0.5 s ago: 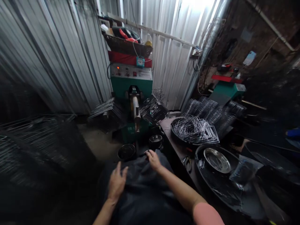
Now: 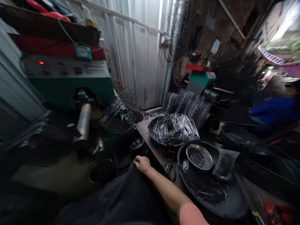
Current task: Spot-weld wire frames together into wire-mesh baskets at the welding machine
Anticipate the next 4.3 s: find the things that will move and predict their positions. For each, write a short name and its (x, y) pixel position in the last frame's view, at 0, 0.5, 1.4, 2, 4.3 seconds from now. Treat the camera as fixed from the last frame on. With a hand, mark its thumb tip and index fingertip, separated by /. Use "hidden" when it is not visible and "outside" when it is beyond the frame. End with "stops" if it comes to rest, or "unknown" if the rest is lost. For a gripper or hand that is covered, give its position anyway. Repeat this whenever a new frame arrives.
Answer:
dark leather-like sheet: (122, 203) (110, 219) (108, 199) (105, 214) outside
right hand: (133, 161)/(133, 161) (137, 165)/(137, 161) (134, 176)/(135, 175) (131, 178)/(130, 176) (160, 152)/(158, 152)

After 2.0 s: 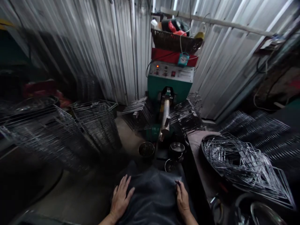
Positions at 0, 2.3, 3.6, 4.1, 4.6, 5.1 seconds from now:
dark leather-like sheet: (151, 197) outside stops
wire-mesh basket: hidden (206, 178) (158, 189) (146, 174) (153, 193) (155, 190)
left hand: (131, 188)/(131, 178) (156, 180)/(156, 165) (144, 175)/(143, 165) (141, 179)/(139, 168) (137, 180)/(139, 176) (140, 176)/(140, 168)
right hand: (177, 185)/(174, 181) (234, 195)/(228, 191) unknown

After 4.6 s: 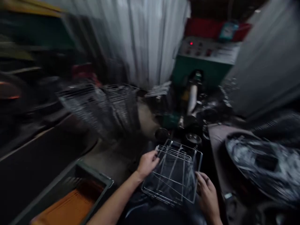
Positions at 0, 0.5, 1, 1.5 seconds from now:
left hand: (159, 159)/(160, 156) (163, 156)/(162, 149) (163, 154)/(159, 148) (163, 157)/(160, 150)

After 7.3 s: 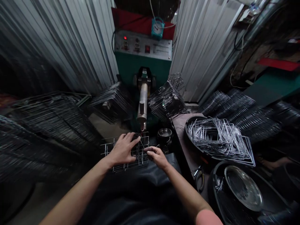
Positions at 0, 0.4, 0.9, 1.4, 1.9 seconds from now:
wire-mesh basket: (126, 153) (123, 154) (120, 155) (120, 154) (123, 151)
short wire rods: (144, 148) (144, 156) (141, 155) (141, 153) (143, 146)
left hand: (132, 155)/(140, 138) (129, 156)/(137, 139) (125, 155)/(135, 139) (125, 155)/(135, 137) (128, 149)/(136, 132)
right hand: (146, 151)/(143, 150) (142, 158)/(139, 152) (138, 156)/(135, 154) (139, 155)/(137, 154) (141, 148)/(139, 147)

